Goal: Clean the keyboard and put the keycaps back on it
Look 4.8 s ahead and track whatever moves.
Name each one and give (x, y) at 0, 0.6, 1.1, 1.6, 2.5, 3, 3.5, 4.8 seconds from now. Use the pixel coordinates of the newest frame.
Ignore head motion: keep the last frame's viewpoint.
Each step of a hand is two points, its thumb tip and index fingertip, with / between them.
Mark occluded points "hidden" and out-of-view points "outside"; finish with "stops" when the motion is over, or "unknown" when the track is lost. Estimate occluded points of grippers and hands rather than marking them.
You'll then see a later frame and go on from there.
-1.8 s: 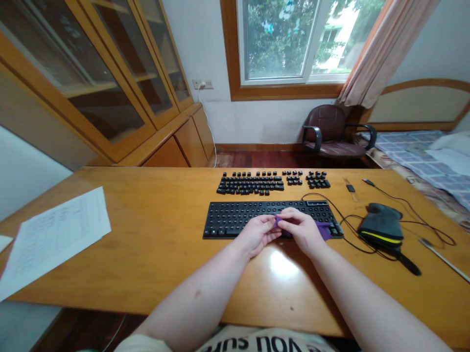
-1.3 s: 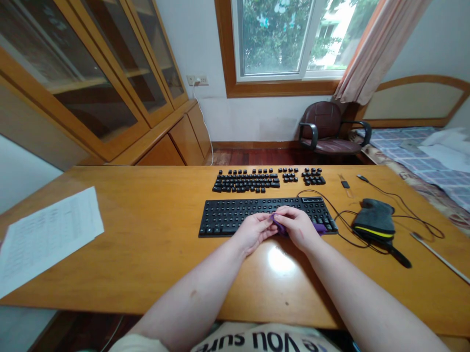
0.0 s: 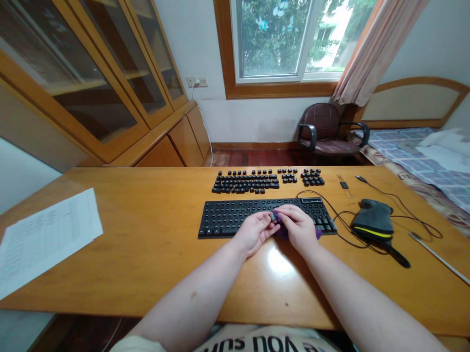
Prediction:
right hand: (279, 215)/(275, 214) (274, 221)/(274, 220) (275, 218)/(273, 218) (273, 222)/(271, 215) (275, 219)/(277, 215) (275, 220)/(271, 213) (275, 222)/(265, 212) (278, 224)/(275, 217)

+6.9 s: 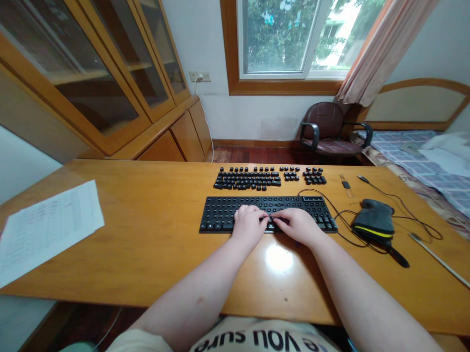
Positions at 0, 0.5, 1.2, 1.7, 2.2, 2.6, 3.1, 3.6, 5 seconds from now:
small black keycap: (264, 189) (264, 189) (264, 189) (264, 189) (264, 189) (264, 189) (264, 188) hidden (271, 214)
left hand: (267, 219)/(268, 218) (268, 221)/(269, 218) (267, 221)/(268, 218) (267, 221)/(268, 218) (267, 220)/(265, 210) (266, 217)/(263, 208) (264, 187)/(265, 188) (265, 190)/(265, 190) (267, 221)/(266, 213)
right hand: (276, 220)/(270, 218) (273, 220)/(271, 219) (273, 221)/(272, 220) (274, 218)/(273, 219) (276, 213)/(280, 220) (282, 209)/(287, 217) (282, 209)/(288, 217) (282, 209)/(287, 217) (279, 213)/(278, 211)

